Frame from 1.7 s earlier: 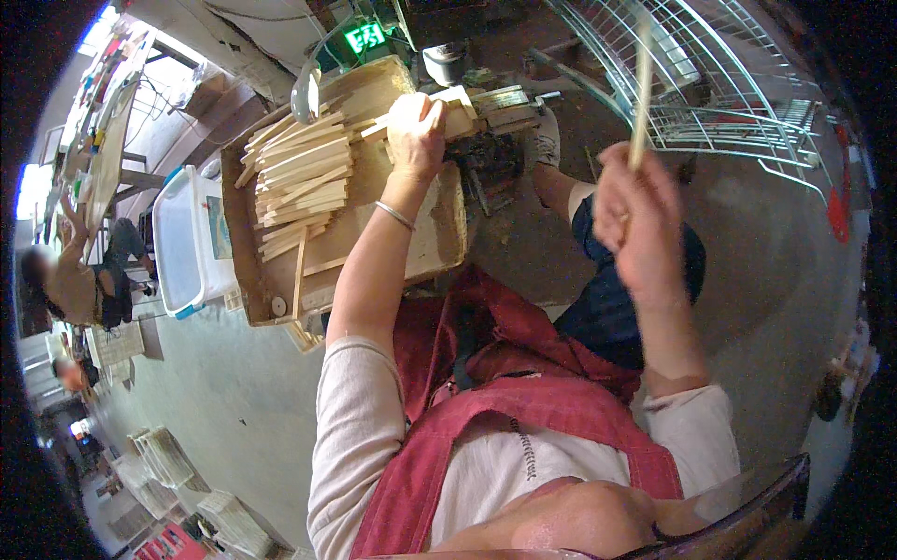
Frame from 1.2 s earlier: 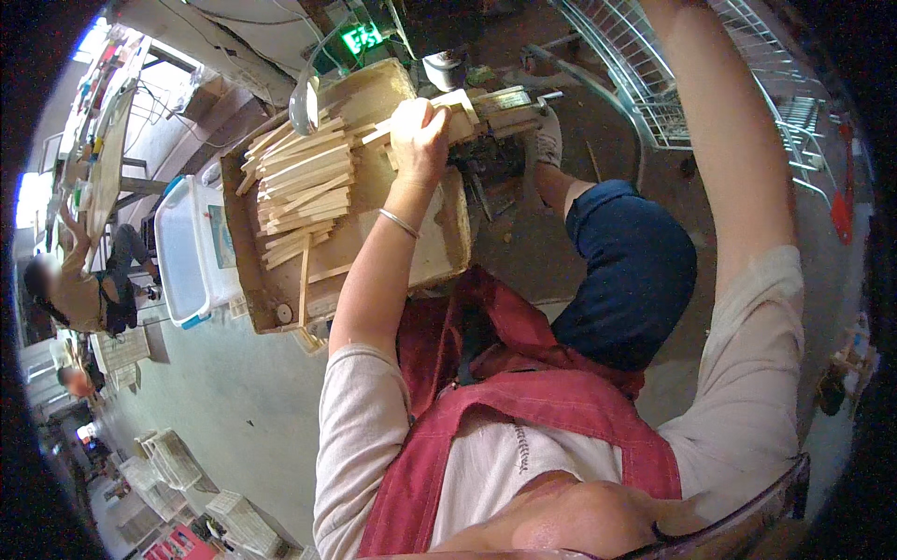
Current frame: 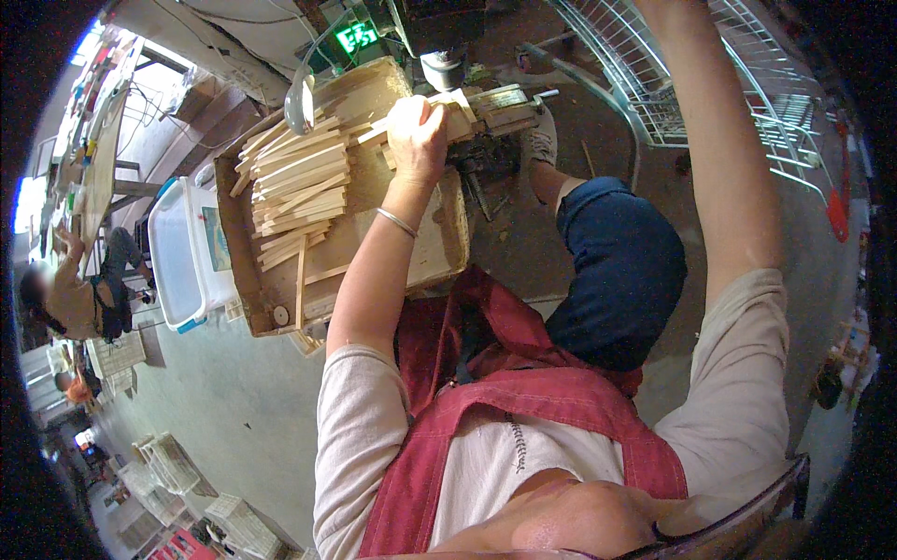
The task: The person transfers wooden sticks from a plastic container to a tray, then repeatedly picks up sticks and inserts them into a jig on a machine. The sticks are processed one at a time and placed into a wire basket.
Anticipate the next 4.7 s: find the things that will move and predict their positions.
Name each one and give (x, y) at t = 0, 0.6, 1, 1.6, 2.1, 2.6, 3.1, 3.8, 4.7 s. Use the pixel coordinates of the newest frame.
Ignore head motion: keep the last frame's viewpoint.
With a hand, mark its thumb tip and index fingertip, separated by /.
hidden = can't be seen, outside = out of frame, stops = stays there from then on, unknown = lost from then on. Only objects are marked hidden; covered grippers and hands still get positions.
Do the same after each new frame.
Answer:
thin wooden poking stick: hidden hidden (697, 19) (625, 44) (575, 42) (561, 30) (525, 72) (474, 136) (484, 157)
flat wooden slat: (388, 127) (389, 128) (388, 127) (389, 127) (388, 128) (387, 128) (388, 125) (392, 123) (358, 181)
drill press feed lever: hidden hidden (644, 17) (582, 58) (549, 47) (538, 39) hidden hidden hidden
left hand: (445, 113)/(440, 118) (442, 115)/(440, 116) (441, 117)/(439, 116) (441, 112)/(440, 116) (441, 115)/(439, 115) (439, 115)/(441, 114) (438, 121)/(442, 118) (428, 135)/(425, 125) (369, 198)/(334, 184)

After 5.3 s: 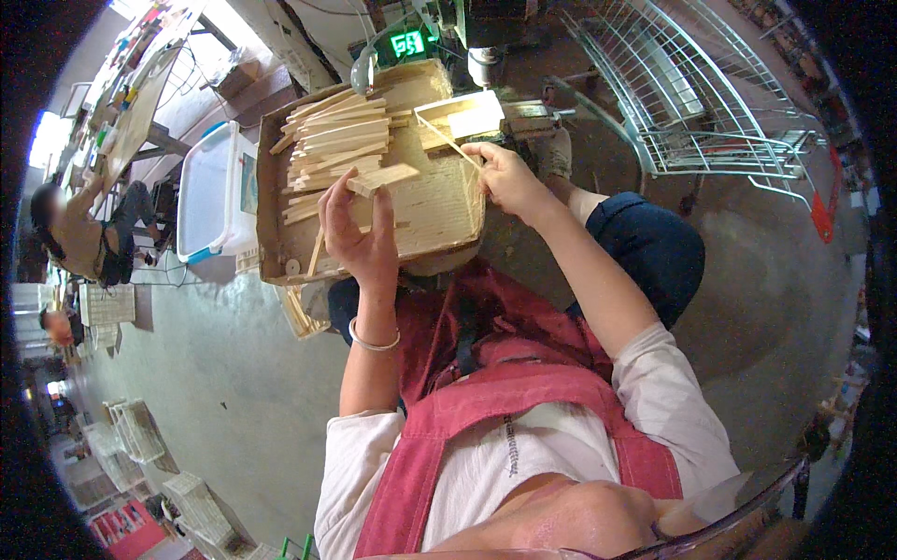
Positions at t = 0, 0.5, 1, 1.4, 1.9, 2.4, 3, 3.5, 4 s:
thin wooden poking stick: (450, 143) (468, 139) (506, 158) (499, 152) (481, 150) (504, 146) (500, 149) (504, 148) (499, 134)
flat wooden slat: (383, 178) (449, 171) (425, 177) (418, 174) (420, 154) (451, 124) (434, 118) (442, 116) (451, 105)
left hand: (380, 191)/(357, 171) (445, 221)/(439, 199) (424, 223)/(426, 216) (417, 219)/(419, 213) (408, 187)/(410, 188) (434, 136)/(435, 152) (423, 131)/(416, 126) (437, 126)/(413, 105) (465, 114)/(448, 101)
right hand: (468, 166)/(451, 150) (448, 172)/(440, 170) (512, 188)/(509, 161) (498, 171)/(496, 147) (489, 174)/(479, 150) (522, 161)/(508, 143) stops

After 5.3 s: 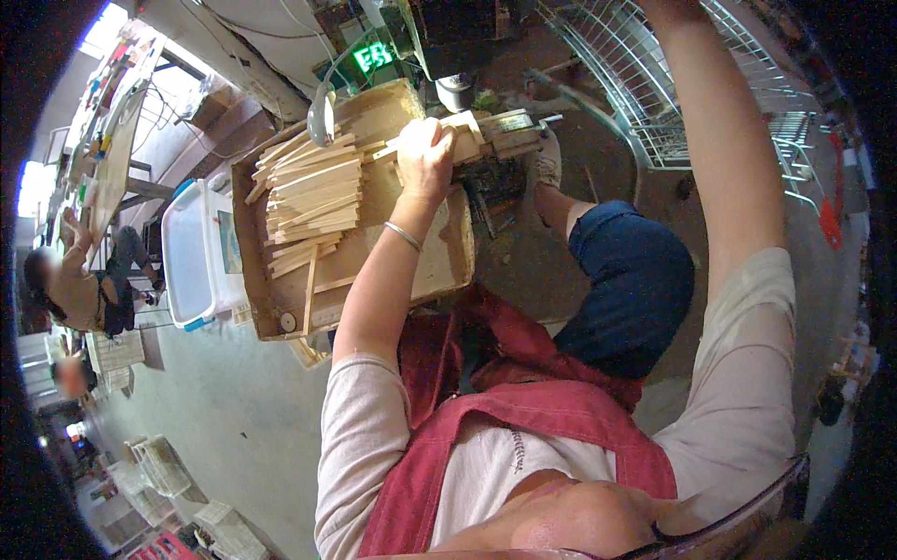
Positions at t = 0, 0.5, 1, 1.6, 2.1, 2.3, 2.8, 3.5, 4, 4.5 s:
thin wooden poking stick: hidden hidden hidden (683, 36) (646, 63) (624, 68) (581, 63) (671, 44) (665, 50) (644, 55)
flat wooden slat: (399, 146) (400, 144) (400, 146) (402, 146) (400, 145) (400, 145) (401, 145) (397, 147) (398, 151) (434, 150)
drill press feed lever: hidden hidden hidden (635, 41) (599, 80) (581, 81) (553, 73) (628, 51) hidden hidden
left hand: (450, 143)/(450, 138) (452, 138)/(451, 137) (451, 138)/(451, 135) (453, 135)/(450, 136) (450, 142)/(449, 138) (449, 140)/(448, 138) (448, 140)/(449, 134) (449, 136)/(448, 136) (449, 144)/(448, 139) (435, 161)/(423, 139)
right hand: outside outside outside (648, 23)/(632, 38) (614, 72)/(600, 81) (596, 80)/(586, 92) (562, 74)/(553, 91) (630, 38)/(618, 56) (620, 44)/(612, 71) (604, 62)/(598, 79)

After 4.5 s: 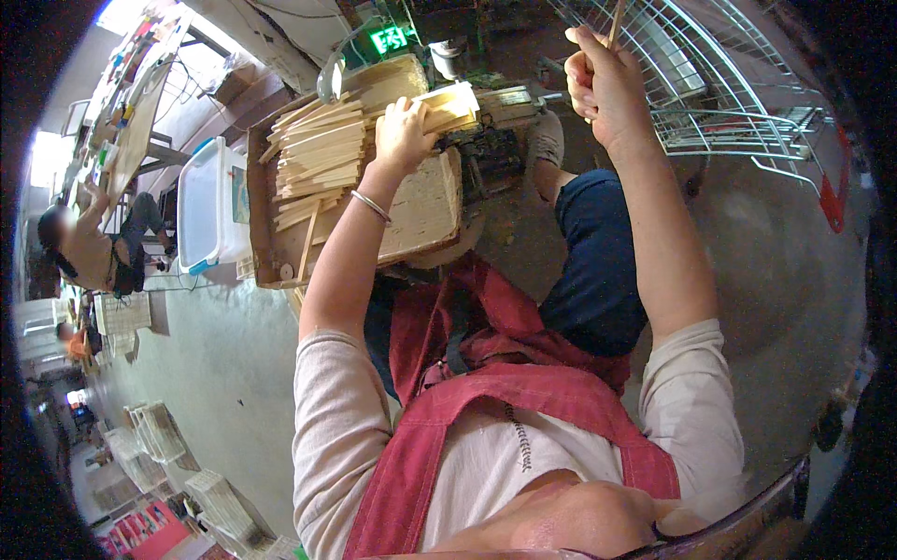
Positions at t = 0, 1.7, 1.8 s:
thin wooden poking stick: (617, 24) (604, 40) (605, 41)
flat wooden slat: (435, 122) (322, 200) (323, 200)
left hand: (435, 132)/(425, 112) (317, 227)/(311, 210) (317, 228)/(310, 209)
right hand: (577, 31)/(574, 47) (600, 42)/(576, 48) (600, 42)/(577, 48)

